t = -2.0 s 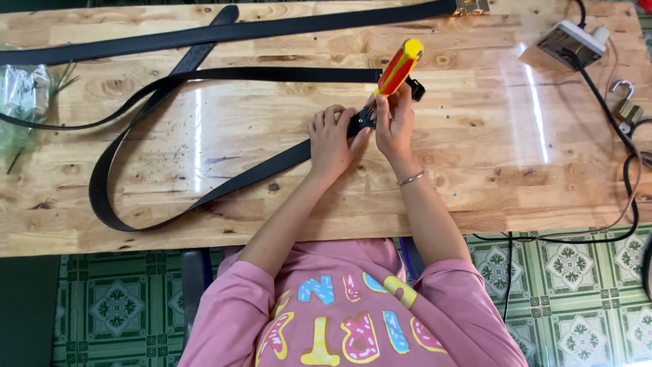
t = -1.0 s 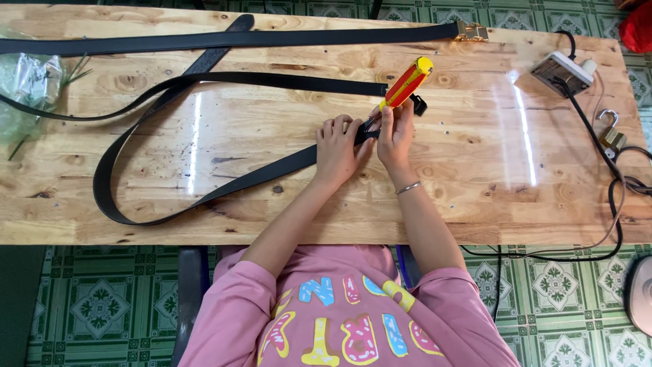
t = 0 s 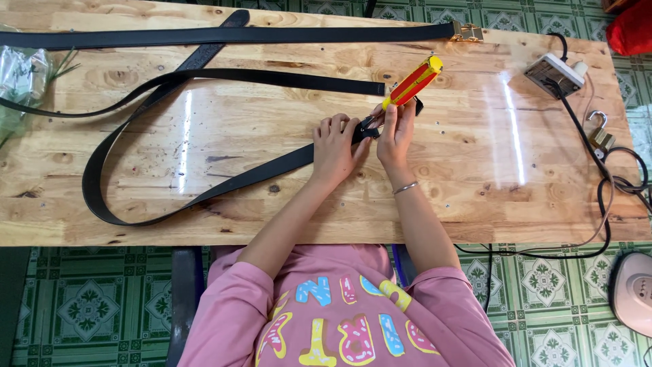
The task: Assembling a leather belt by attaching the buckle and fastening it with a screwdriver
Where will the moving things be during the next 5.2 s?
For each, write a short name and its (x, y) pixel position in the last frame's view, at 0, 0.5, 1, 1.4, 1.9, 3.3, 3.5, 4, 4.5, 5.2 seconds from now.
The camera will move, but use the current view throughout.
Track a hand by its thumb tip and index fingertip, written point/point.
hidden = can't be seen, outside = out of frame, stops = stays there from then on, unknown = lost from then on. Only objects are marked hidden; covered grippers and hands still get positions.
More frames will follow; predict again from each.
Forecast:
yellow and red screwdriver: (410, 86) (396, 88) (392, 86) (385, 94) (387, 83) outside outside outside outside outside
black leather belt strap: (237, 181) (238, 181) (240, 181) (240, 182) (239, 181) (250, 175) stops
left hand: (368, 141)/(356, 124) (369, 139)/(359, 121) (368, 123)/(374, 119) (372, 123)/(369, 122) (367, 120)/(366, 121) (167, 31)/(181, 31) outside outside outside outside
right hand: (396, 108)/(393, 94) (390, 108)/(380, 94) (363, 116)/(372, 98) (356, 117)/(359, 111) (358, 119)/(371, 110) (378, 97)/(374, 91) (398, 92)/(398, 85) (394, 94)/(392, 89) (392, 96)/(388, 93) (392, 94)/(387, 92)

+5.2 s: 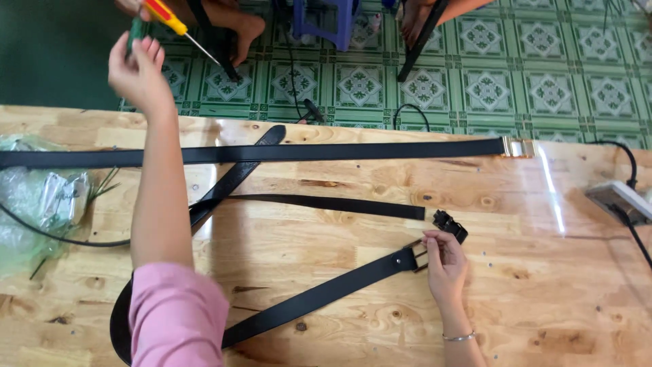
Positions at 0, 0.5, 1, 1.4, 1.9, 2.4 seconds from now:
small green screwdriver: (137, 35) (408, 267) (459, 252) (442, 251) (434, 252) (425, 262)
black leather belt strap: (280, 313) (280, 313) (270, 299) (268, 314) stops
left hand: (138, 44)/(126, 33) (395, 288)/(409, 280) (405, 282)/(393, 259) stops
right hand: (432, 238)/(427, 234) (402, 260)/(411, 253) (449, 247)/(449, 243) (434, 248)/(432, 250) (422, 249)/(422, 250) (413, 262)/(436, 252)

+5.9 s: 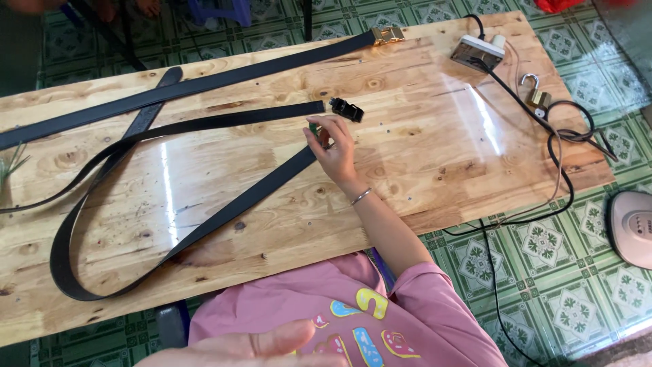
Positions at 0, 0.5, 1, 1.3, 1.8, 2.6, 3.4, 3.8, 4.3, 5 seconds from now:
right hand: (305, 127)/(309, 118) (308, 128)/(315, 122) (310, 130)/(315, 125) (309, 131)/(313, 125) (311, 129)/(314, 125) (317, 125)/(326, 113) (311, 125)/(317, 114) (308, 128)/(311, 114) (319, 122)/(316, 109) (309, 127)/(314, 114)

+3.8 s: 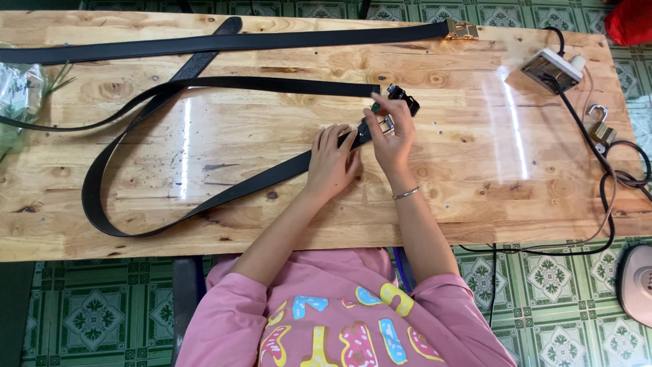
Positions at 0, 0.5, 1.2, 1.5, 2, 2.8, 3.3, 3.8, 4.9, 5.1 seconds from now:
small green screwdriver: (374, 109) (377, 108) (375, 108) (411, 94) (366, 126) (361, 144) (403, 146) (414, 135) (386, 131) (386, 130)
left hand: (356, 154)/(356, 132) (360, 146)/(361, 127) (361, 137)/(357, 132) (361, 134)/(354, 134) (334, 119)/(336, 120) (340, 126)/(343, 121) outside (373, 354)/(376, 352) (358, 144)/(347, 130) (353, 135)/(341, 120)
right hand: (366, 109)/(373, 95) (378, 106)/(380, 92) (365, 109)/(376, 96) (410, 101)/(412, 83) (348, 124)/(349, 110) (347, 125)/(348, 123) (387, 130)/(389, 130) (403, 125)/(405, 125) (372, 132)/(371, 119) (372, 131)/(371, 118)

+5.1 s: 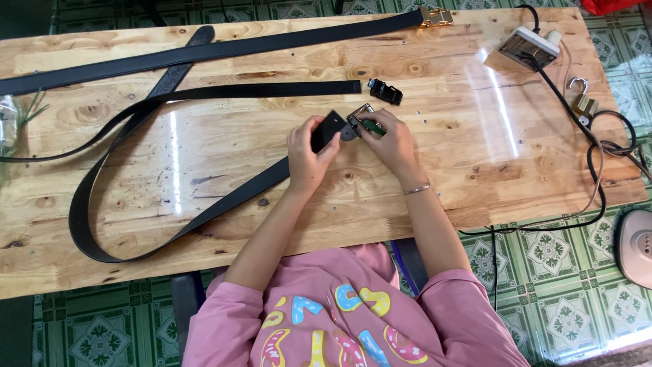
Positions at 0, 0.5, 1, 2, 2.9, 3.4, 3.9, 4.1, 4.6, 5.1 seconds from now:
small green screwdriver: (372, 126) (372, 126) (372, 127) (370, 131) (363, 254) (394, 301) (430, 356) (374, 354) (407, 99) (397, 108)
left hand: (339, 135)/(325, 121) (343, 141)/(341, 127) (345, 141)/(342, 130) (345, 142)/(342, 131) (342, 142)/(342, 129) (342, 142)/(343, 127) (342, 143)/(343, 128) stops
right hand: (357, 129)/(356, 116) (357, 129)/(356, 116) (357, 128)/(355, 117) (354, 134)/(355, 127) (360, 250)/(368, 240) (470, 347)/(475, 353) (414, 350)/(424, 359) (356, 362)/(371, 348) (382, 103)/(391, 102) (377, 110)/(380, 107)

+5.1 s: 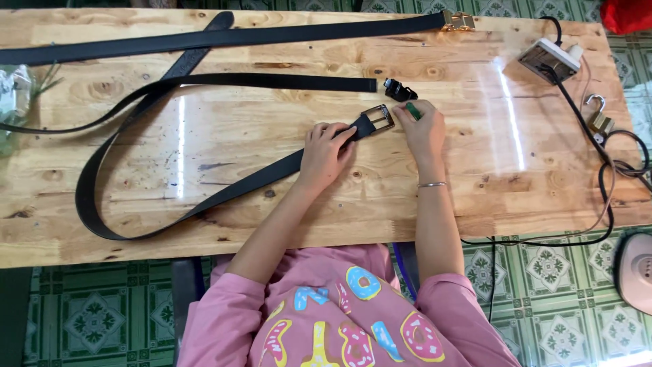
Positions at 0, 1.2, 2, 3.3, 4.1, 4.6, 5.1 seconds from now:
small green screwdriver: (413, 110) (376, 129) (362, 137) (371, 125) stops
right hand: (393, 111)/(396, 108) (360, 130)/(356, 125) (359, 136)/(350, 118) (353, 133)/(354, 118) stops

